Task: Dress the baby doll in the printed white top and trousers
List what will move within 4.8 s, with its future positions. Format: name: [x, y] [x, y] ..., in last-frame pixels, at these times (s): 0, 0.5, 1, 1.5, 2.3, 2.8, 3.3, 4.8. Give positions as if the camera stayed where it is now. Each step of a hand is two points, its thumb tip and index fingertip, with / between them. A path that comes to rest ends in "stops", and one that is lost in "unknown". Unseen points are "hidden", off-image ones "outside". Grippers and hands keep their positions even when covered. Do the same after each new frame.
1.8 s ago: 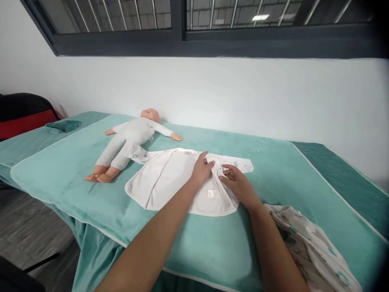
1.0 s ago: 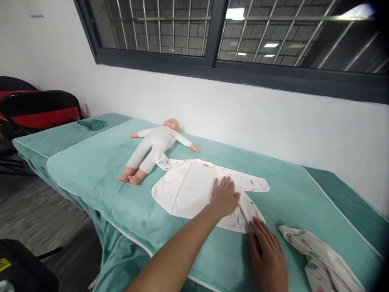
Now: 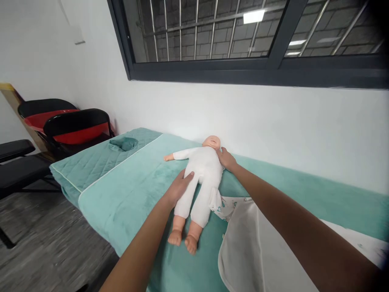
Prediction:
baby doll: [204, 169] [195, 157] [326, 231] [361, 274] [362, 287] [352, 287] [350, 284] [338, 258]
printed white baby top: [270, 247] [270, 247] [270, 247] [270, 247] [270, 247] [270, 247] [240, 242] [236, 239]
left hand: [193, 171]/[194, 169] [185, 159]/[184, 154] outside/[322, 224] outside/[324, 253] outside/[314, 263] [273, 248]/[272, 229] [248, 213]/[247, 208] [249, 213]/[248, 210]
right hand: [216, 147]/[219, 149] [207, 129]/[212, 131] [309, 161]/[293, 158] [337, 202]/[328, 186] [261, 221]/[257, 213] [273, 212]/[266, 204] [274, 220]/[265, 213] outside/[368, 230]

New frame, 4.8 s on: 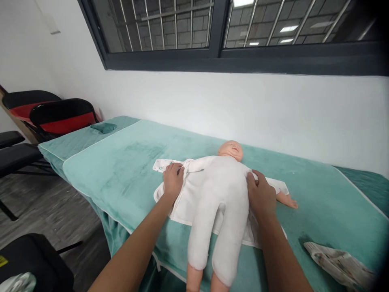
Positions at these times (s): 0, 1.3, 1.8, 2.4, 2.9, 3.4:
baby doll: [224, 187] [208, 186] [210, 189] [211, 187] [209, 189] [207, 189]
printed white baby top: [191, 199] [259, 238] [225, 212] [223, 201] [206, 192] [202, 191]
left hand: [182, 168]/[183, 167] [195, 171]/[191, 165] [228, 191]/[227, 199] [212, 168]/[219, 164] [164, 170]/[167, 158] [154, 164]/[153, 155]
right hand: [250, 174]/[250, 172] [227, 183]/[233, 165] [227, 184]/[233, 166] [227, 183]/[232, 165] [226, 186]/[232, 165] [225, 188]/[231, 165]

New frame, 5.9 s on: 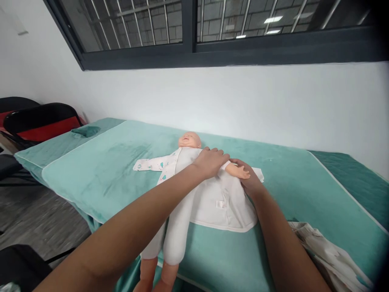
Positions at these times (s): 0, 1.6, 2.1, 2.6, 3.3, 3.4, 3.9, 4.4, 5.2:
baby doll: [181, 174] [185, 184] stops
printed white baby top: [207, 195] [191, 178] [188, 180] [189, 180] [186, 179] [187, 179] [185, 179] [178, 179] [180, 179]
left hand: [216, 164]/[223, 162] [196, 151]/[200, 151] [191, 152]/[192, 149] unknown
right hand: [229, 161]/[227, 158] [196, 187]/[208, 194] [202, 188]/[202, 197] [206, 180]/[205, 189] [217, 172]/[220, 177] [218, 173]/[219, 176] [219, 174]/[219, 176] [200, 217]/[202, 200] [217, 223]/[210, 212]

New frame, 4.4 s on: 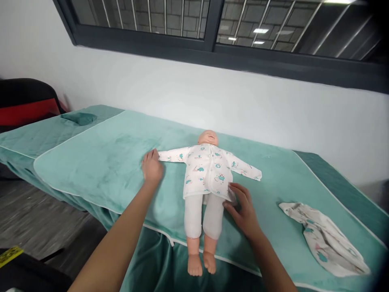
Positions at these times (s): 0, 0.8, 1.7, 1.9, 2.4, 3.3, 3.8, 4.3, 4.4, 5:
baby doll: [207, 174] [207, 174] [208, 174] [209, 173] [210, 157] [210, 148] [211, 155] stops
printed white baby top: [208, 169] [209, 169] [209, 170] [210, 169] [211, 155] [210, 145] [211, 149] stops
printed white baby trousers: [326, 239] [326, 239] [326, 239] [326, 239] [326, 239] [326, 239] [326, 239] [326, 239] [326, 239] [313, 242]
left hand: [155, 161]/[156, 149] [155, 161]/[158, 150] [172, 162]/[175, 159] [188, 161]/[189, 165] [195, 145]/[195, 149] [194, 151]/[194, 149] [188, 155]/[187, 152] [192, 184]/[194, 178] [197, 195]/[198, 184] [211, 209]/[213, 198]
right hand: [227, 200]/[230, 186] [242, 205]/[237, 196] [231, 163]/[228, 166] [230, 163]/[223, 163] [232, 152]/[221, 150] [224, 150]/[219, 148] [229, 172]/[229, 163] [275, 225]/[275, 212] [292, 228]/[291, 212] [292, 215]/[290, 215]

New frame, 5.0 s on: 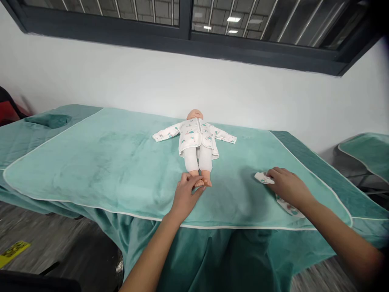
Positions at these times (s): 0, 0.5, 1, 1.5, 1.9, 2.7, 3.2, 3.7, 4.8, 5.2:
printed white baby trousers: [284, 196] [233, 191] [197, 196] [200, 199] [194, 201] [204, 193] [201, 196] [196, 198] [205, 226] [190, 207]
left hand: [204, 187]/[205, 178] [201, 187]/[201, 174] [186, 172]/[186, 180] [204, 179]/[199, 163] [183, 170]/[177, 169] [197, 164]/[190, 169] [207, 184]/[202, 178] [191, 153]/[188, 158] [201, 205]/[208, 189] [193, 180]/[199, 172]
right hand: [269, 180]/[268, 180] [220, 177]/[219, 178] [208, 172]/[205, 167] [209, 168]/[211, 173] [215, 180]/[215, 184] [228, 139]/[233, 157] [220, 141]/[226, 156] [205, 191]/[204, 190] [212, 161]/[200, 160] [203, 207]/[191, 200]

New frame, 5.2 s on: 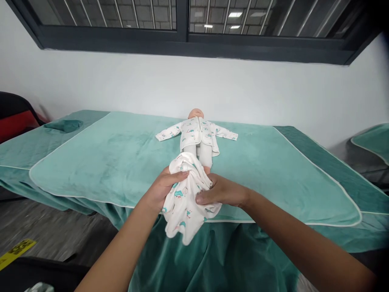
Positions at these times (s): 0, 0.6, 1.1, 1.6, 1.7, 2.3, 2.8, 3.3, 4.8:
printed white baby trousers: [187, 198] [200, 228] [202, 193] [203, 189] [204, 186] [207, 180] [204, 168] [203, 160] [203, 155]
left hand: [189, 173]/[196, 166] [199, 221]/[204, 216] [202, 172]/[204, 176] [213, 166]/[214, 168] [215, 164]/[218, 164] [216, 160]/[217, 156] [210, 146]/[209, 145] [204, 137]/[205, 138] [203, 137]/[201, 136]
right hand: [197, 196]/[188, 191] [214, 221]/[201, 216] [215, 176]/[211, 172] [218, 169]/[214, 165] [220, 166]/[216, 162] [219, 161]/[216, 159] [217, 152]/[214, 150] [216, 143]/[212, 143] [211, 138]/[211, 134]

